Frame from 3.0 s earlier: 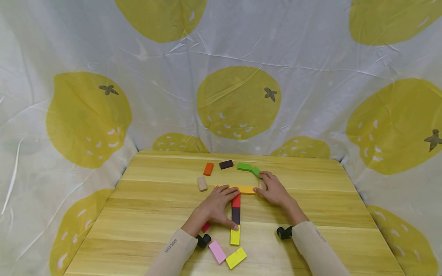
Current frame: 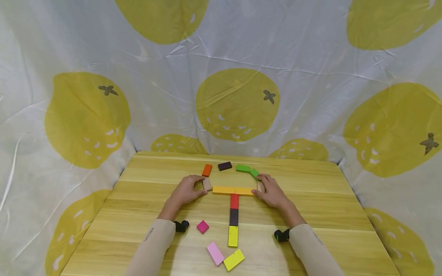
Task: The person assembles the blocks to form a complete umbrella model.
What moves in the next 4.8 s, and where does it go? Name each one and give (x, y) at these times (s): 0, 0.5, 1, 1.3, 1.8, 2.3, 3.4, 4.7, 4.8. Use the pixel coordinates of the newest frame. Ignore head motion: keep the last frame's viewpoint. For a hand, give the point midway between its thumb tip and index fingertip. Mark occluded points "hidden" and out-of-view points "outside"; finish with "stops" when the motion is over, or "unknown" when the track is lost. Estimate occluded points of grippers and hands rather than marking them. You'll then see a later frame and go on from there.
left hand: (202, 185) (203, 186) (204, 186) (203, 186) (203, 186) (201, 183) (202, 168) (207, 170) (207, 170)

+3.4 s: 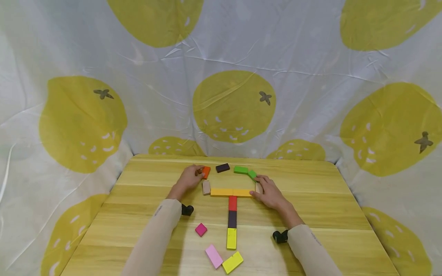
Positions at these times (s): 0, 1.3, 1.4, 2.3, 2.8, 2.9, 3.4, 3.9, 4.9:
left hand: (200, 171) (205, 172) (205, 172) (205, 173) (205, 173) (205, 173) (204, 174) (206, 171) (218, 176)

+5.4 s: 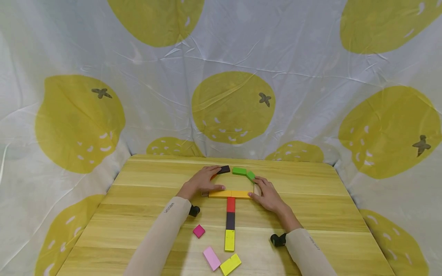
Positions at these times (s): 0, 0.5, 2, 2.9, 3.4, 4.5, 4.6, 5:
left hand: (218, 178) (217, 179) (209, 173) (220, 182) (221, 185) unknown

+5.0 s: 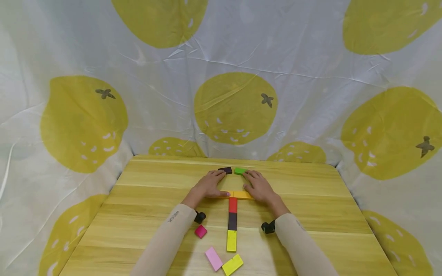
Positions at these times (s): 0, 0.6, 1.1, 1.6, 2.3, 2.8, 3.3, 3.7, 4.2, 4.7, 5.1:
right hand: (239, 179) (239, 180) (238, 180) (238, 180) (247, 179) (252, 184) (254, 192) (253, 193) (253, 192) stops

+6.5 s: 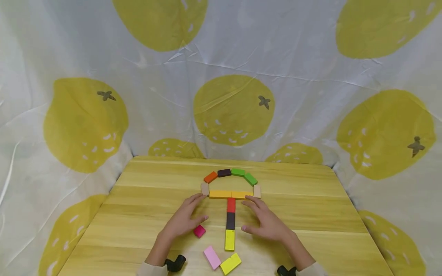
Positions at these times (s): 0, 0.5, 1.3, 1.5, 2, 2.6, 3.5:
left hand: (202, 207) (212, 222) (214, 228) (217, 234) (232, 263) (230, 267) (220, 260)
right hand: (237, 215) (227, 225) stops

